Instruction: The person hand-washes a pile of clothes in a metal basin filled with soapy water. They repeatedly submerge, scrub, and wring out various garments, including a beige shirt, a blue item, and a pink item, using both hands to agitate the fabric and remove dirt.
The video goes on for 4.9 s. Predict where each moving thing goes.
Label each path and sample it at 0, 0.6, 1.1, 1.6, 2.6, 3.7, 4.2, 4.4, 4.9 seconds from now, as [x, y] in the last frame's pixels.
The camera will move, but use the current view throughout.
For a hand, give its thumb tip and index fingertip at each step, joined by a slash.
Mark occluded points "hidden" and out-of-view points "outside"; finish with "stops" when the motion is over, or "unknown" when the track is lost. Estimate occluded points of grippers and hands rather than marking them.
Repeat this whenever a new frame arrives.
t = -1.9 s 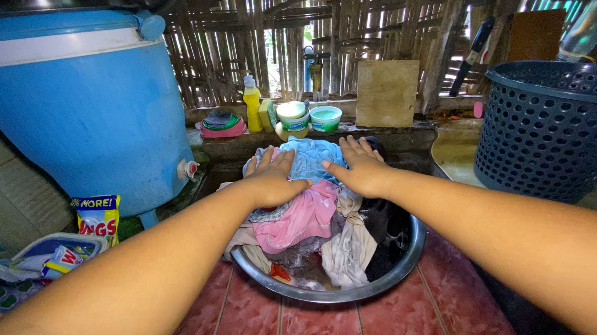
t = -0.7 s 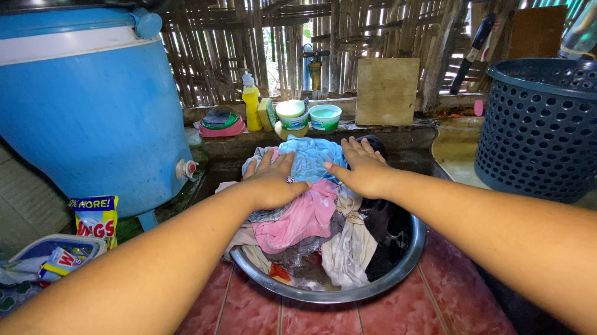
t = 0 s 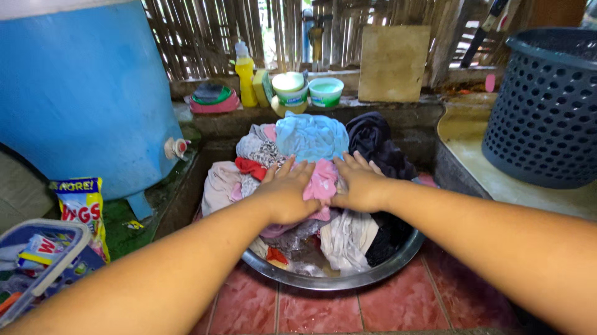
beige garment with gray patch: [348, 240] [348, 240] [348, 240] [343, 248] [346, 216] [333, 257] [333, 254] [327, 244] [323, 185]
left hand: [322, 206]/[309, 162] [316, 217]/[314, 171] [312, 224]/[315, 177] [332, 262]/[352, 227] [336, 198]/[344, 154] [314, 267]/[327, 228] [312, 259]/[321, 236] [319, 220]/[328, 216] [312, 109]/[322, 115]
right hand: [329, 204]/[338, 156] [328, 222]/[332, 169] [336, 217]/[338, 182] [353, 255]/[362, 236] [344, 175]/[346, 171] [352, 263]/[333, 240] [343, 247]/[340, 242] [344, 230]/[343, 227] [340, 216]/[335, 219]

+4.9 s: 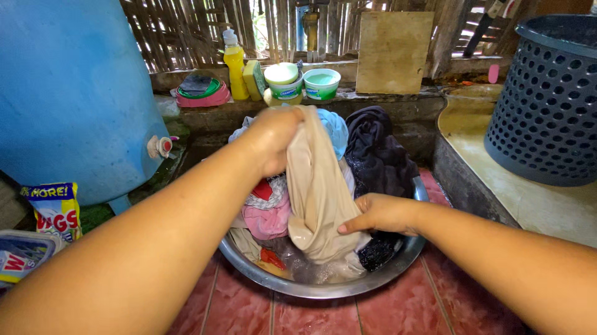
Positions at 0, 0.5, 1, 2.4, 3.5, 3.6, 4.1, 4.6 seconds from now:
beige garment with gray patch: [319, 194] [337, 190] [340, 195] [342, 196] [330, 228] [326, 230] [320, 225] [320, 200]
left hand: [307, 112]/[318, 119] [324, 156]/[348, 174] [368, 165]/[354, 174] [370, 170]/[358, 166] [383, 179]/[355, 178] [358, 159]/[352, 160] [342, 147]/[327, 146] [327, 180]/[336, 180]
right hand: [338, 226]/[332, 228] [352, 155]/[328, 136] [331, 165]/[315, 168] [326, 165]/[310, 176] [328, 165]/[315, 174] [319, 172]/[306, 181] [332, 158]/[316, 171] [376, 125]/[367, 120]

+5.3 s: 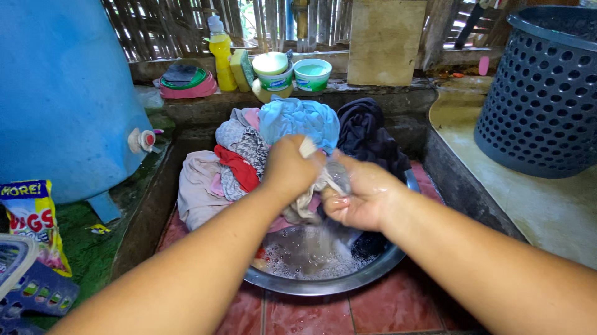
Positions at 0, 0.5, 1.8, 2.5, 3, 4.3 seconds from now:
beige garment with gray patch: [313, 188] [317, 205] [322, 212] [323, 196] [322, 246] [320, 192]
left hand: [322, 155]/[308, 153] [305, 127]/[318, 147] [306, 140]/[336, 155] [334, 152]/[328, 150] [313, 223]/[306, 206] [307, 195]/[316, 196]
right hand: [330, 153]/[325, 169] [339, 145]/[318, 159] [323, 122]/[310, 133] [311, 169]/[298, 175] [334, 214]/[326, 225] [346, 99]/[342, 108]

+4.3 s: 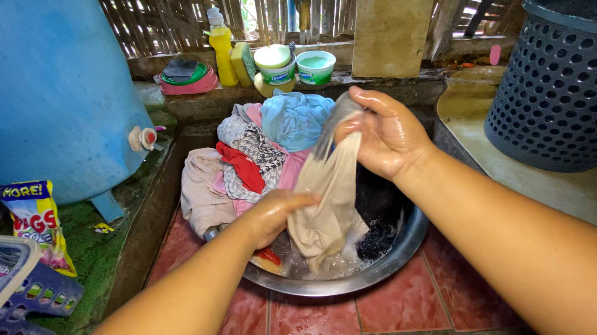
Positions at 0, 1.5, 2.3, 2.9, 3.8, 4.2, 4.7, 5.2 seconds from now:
beige garment with gray patch: [326, 191] [323, 181] [361, 166] [320, 196] [328, 241] [317, 209] [310, 203] [329, 187]
left hand: [312, 194]/[322, 194] [329, 184]/[341, 203] [370, 167]/[365, 161] [305, 128]/[313, 138] [358, 155]/[345, 162] [316, 122]/[338, 152] [282, 103]/[311, 126] [271, 105]/[307, 115]
right hand: [353, 93]/[349, 103] [353, 94]/[339, 88] [327, 163]/[310, 171] [345, 145]/[323, 161] [316, 157]/[297, 175] [328, 140]/[310, 143] [318, 194]/[305, 204] [356, 123]/[331, 130]

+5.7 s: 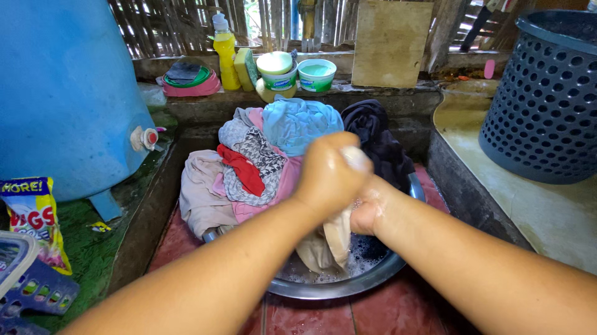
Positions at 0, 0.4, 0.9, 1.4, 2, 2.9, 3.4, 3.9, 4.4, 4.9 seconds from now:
beige garment with gray patch: [332, 225] [316, 217] [330, 179] [325, 210] [318, 208] [342, 175] [336, 212] [325, 212] [327, 173] [346, 162]
left hand: [364, 162]/[352, 165] [322, 135]/[332, 147] [321, 177]/[323, 191] [355, 149]/[340, 152] [324, 152]/[328, 153] [332, 174]/[338, 186] [355, 167]/[347, 162] [328, 131]/[335, 156] [324, 174]/[331, 206] [368, 143]/[362, 137]
right hand: [320, 169]/[308, 177] [331, 156]/[308, 170] [399, 103]/[380, 97] [309, 175]/[292, 186] [326, 164]/[307, 172] [384, 98]/[354, 100] [317, 177]/[304, 187] [316, 178]/[298, 197] [358, 105]/[328, 106] [347, 134]/[327, 139]

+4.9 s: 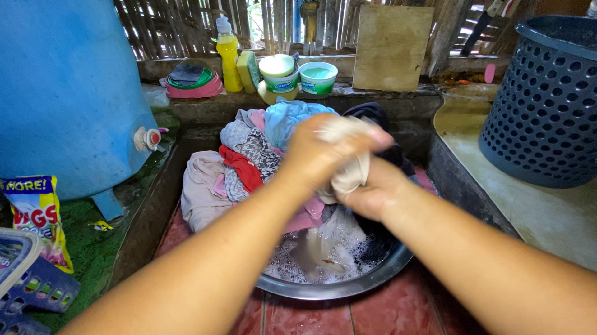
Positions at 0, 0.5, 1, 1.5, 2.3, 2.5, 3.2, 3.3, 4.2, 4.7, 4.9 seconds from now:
beige garment with gray patch: [347, 162] [357, 180] [327, 209] [329, 185] [314, 224] [318, 200] [329, 208] [325, 208] [319, 208] [301, 198] [315, 187]
left hand: [369, 143]/[363, 137] [369, 177]/[353, 177] [305, 137]/[352, 153] [321, 116]/[337, 121] [313, 131]/[328, 162] [297, 138]/[347, 161] [361, 158]/[353, 154] [345, 157]/[343, 153] [310, 133]/[320, 147] [330, 149]/[340, 169] [334, 142]/[341, 159]
right hand: [348, 135]/[329, 139] [326, 171]/[312, 176] [326, 158]/[310, 166] [339, 140]/[315, 147] [307, 174]/[283, 197] [332, 140]/[308, 149] [322, 162]/[306, 171] [312, 172]/[298, 178] [326, 178]/[310, 180] [328, 162]/[302, 147] [347, 145]/[325, 134]

